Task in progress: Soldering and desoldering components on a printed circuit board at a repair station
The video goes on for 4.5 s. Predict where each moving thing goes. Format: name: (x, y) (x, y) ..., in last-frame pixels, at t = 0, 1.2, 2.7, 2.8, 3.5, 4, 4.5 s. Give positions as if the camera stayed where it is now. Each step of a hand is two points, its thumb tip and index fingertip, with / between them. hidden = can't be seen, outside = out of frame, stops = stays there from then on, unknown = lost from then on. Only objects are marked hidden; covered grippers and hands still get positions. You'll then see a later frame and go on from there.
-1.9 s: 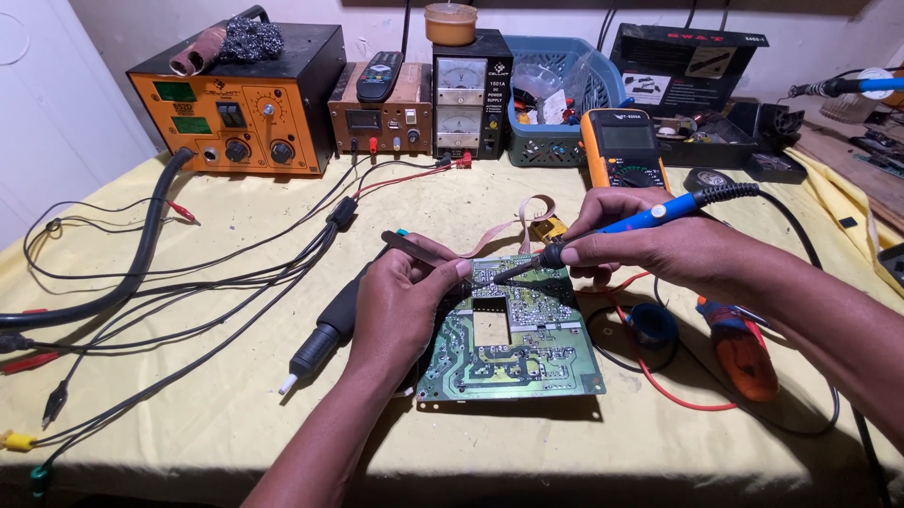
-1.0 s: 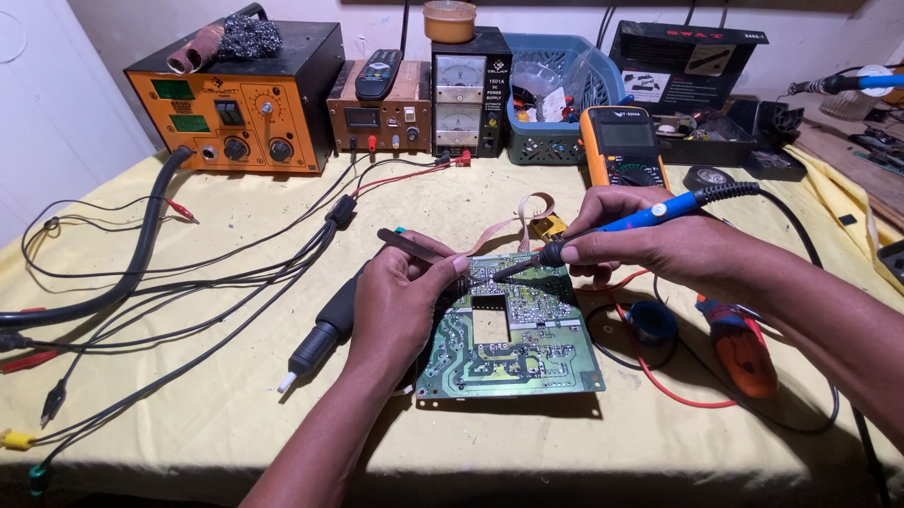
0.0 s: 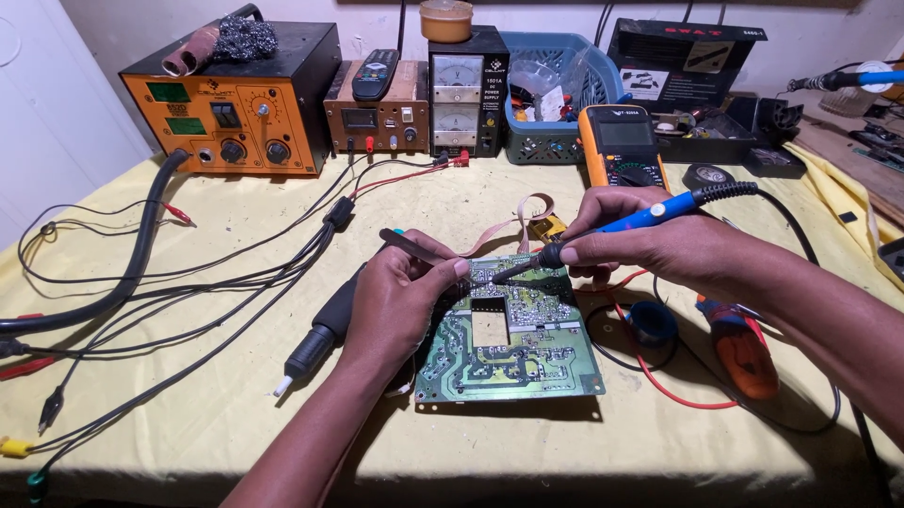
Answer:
blue soldering iron: (634, 220) (707, 197) (735, 231) (735, 232) (685, 243) (672, 244) (670, 243)
black tweezers: (421, 253) (461, 211) (452, 213) (445, 210) (445, 242) (441, 241) (425, 242)
left hand: (465, 262)/(460, 266) (494, 250)/(475, 240) (488, 243)/(472, 239) (483, 234)/(468, 231) (485, 253)/(475, 257) (480, 253)/(473, 257) (468, 249)/(460, 250)
right hand: (564, 260)/(570, 255) (615, 221)/(634, 216) (644, 241)/(659, 240) (644, 241)/(658, 238) (600, 259)/(616, 256) (588, 265)/(601, 261) (587, 265)/(599, 261)

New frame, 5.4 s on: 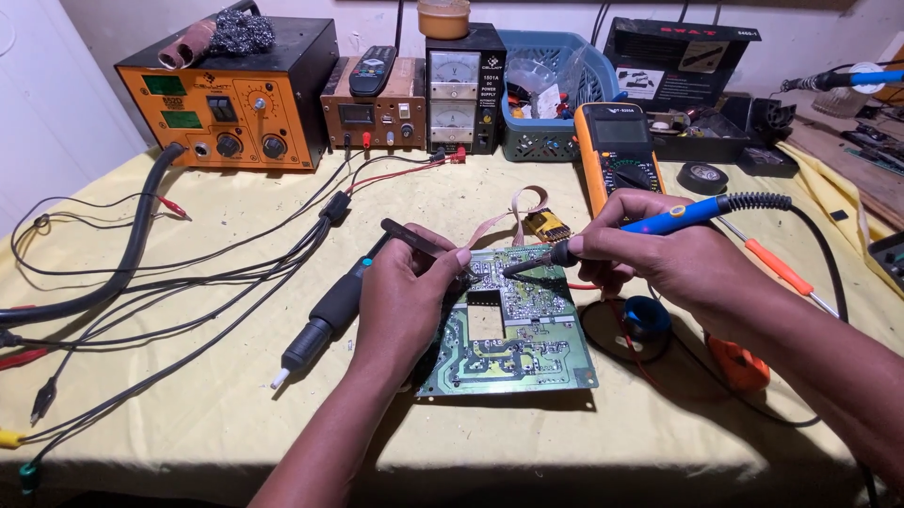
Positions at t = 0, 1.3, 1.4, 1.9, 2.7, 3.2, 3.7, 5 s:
blue soldering iron: (653, 226) (654, 224) (655, 224) (658, 224) (648, 220) (645, 214) (644, 205) (635, 188)
right hand: (567, 245)/(592, 255) (576, 242)/(594, 250) (576, 241)/(595, 251) (576, 243)/(597, 249) (569, 231)/(593, 242) (567, 248)/(579, 247) (577, 246)/(579, 239) (575, 237)/(576, 227)

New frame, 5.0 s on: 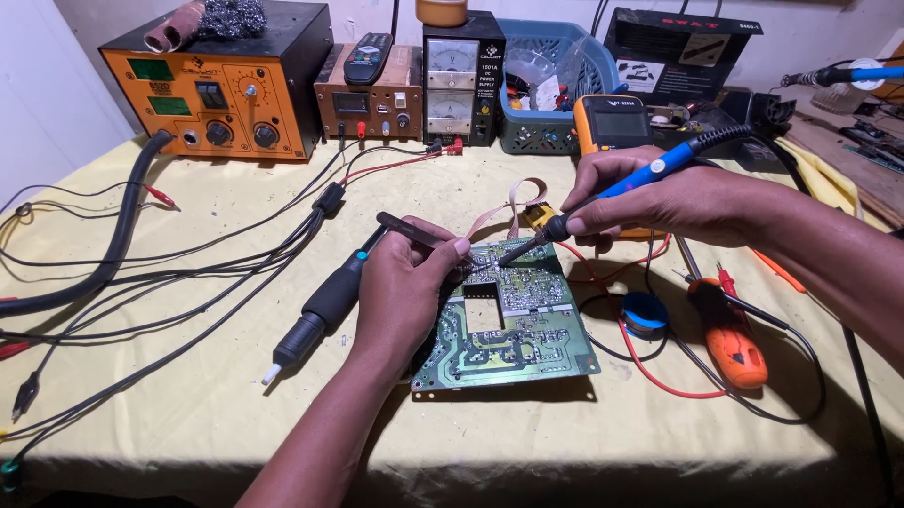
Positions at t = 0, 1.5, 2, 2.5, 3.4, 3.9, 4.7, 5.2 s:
blue soldering iron: (636, 179) (653, 202) (653, 204) (654, 204) (636, 180) stops
right hand: (573, 229)/(575, 219) (576, 231)/(593, 234) (576, 229)/(595, 234) (574, 230)/(593, 235) (565, 228)/(578, 225) stops

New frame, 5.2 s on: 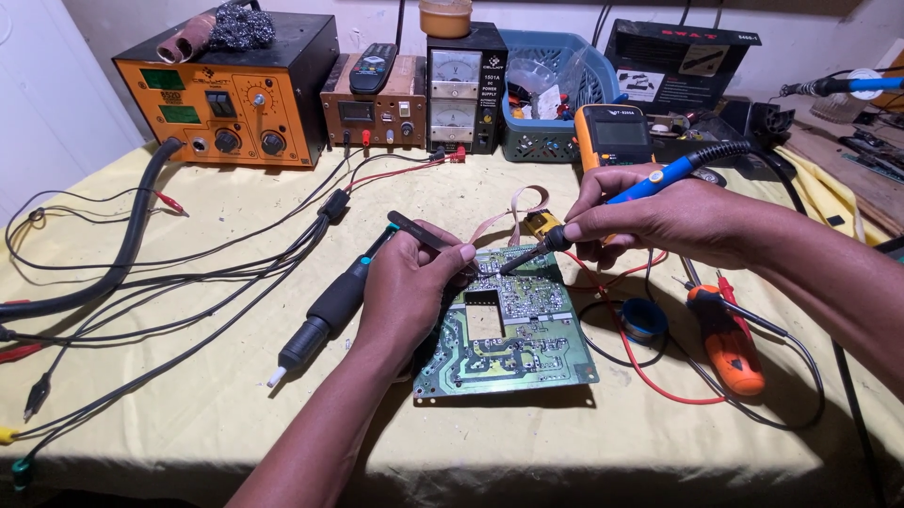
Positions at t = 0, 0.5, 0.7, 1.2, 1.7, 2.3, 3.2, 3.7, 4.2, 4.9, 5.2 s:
blue soldering iron: (637, 190) (635, 190) (637, 191) (636, 189) (634, 191) (637, 190) (704, 176) (713, 208) (721, 218) (725, 224) (697, 235)
black tweezers: (429, 240) (438, 230) (445, 221) (468, 193) (479, 203) (479, 214) (468, 215) (468, 213) (473, 209) (463, 202) (422, 207)
left hand: (470, 248)/(467, 251) (475, 242)/(466, 244) (481, 238)/(471, 240) (494, 236)/(481, 229) (501, 242)/(490, 229) (503, 249)/(493, 240) (497, 247)/(489, 240) (498, 244)/(490, 239) (501, 245)/(494, 235) (497, 234)/(487, 228) (463, 219)/(453, 219)
right hand: (567, 238)/(580, 234) (568, 236)/(582, 235) (569, 236)/(582, 234) (566, 233)/(578, 231) (564, 238)/(577, 235) (567, 235)/(580, 235) (622, 186)/(641, 189) (632, 210)/(646, 211) (638, 218)/(649, 219) (642, 221)/(653, 221) (614, 241)/(627, 239)

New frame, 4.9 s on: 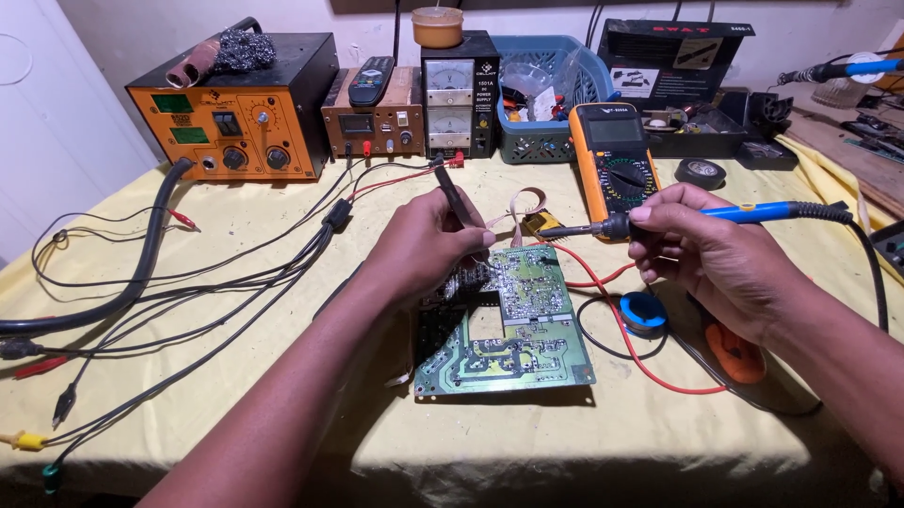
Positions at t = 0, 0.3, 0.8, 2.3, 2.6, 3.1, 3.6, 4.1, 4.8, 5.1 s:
blue soldering iron: (715, 216) (687, 228) (653, 235) (639, 218) (637, 217) (635, 210) (632, 206) stops
black tweezers: (458, 206) (418, 213) (417, 237) (411, 240) (411, 240) (411, 240) (417, 237) (419, 233) (425, 232) (428, 232)
left hand: (492, 236)/(482, 230) (457, 223)/(449, 223) (458, 241)/(452, 245) (450, 237)/(446, 246) (453, 240)/(446, 245) (451, 239)/(447, 247) (461, 243)/(456, 241) (464, 238)/(459, 238) (467, 243)/(466, 244) (470, 242)/(469, 243)
right hand: (633, 216)/(644, 216) (606, 237)/(618, 235) (573, 247)/(590, 251) (559, 242)/(580, 249) (557, 244)/(581, 248) (557, 241)/(573, 246) (553, 239)/(576, 243) stops

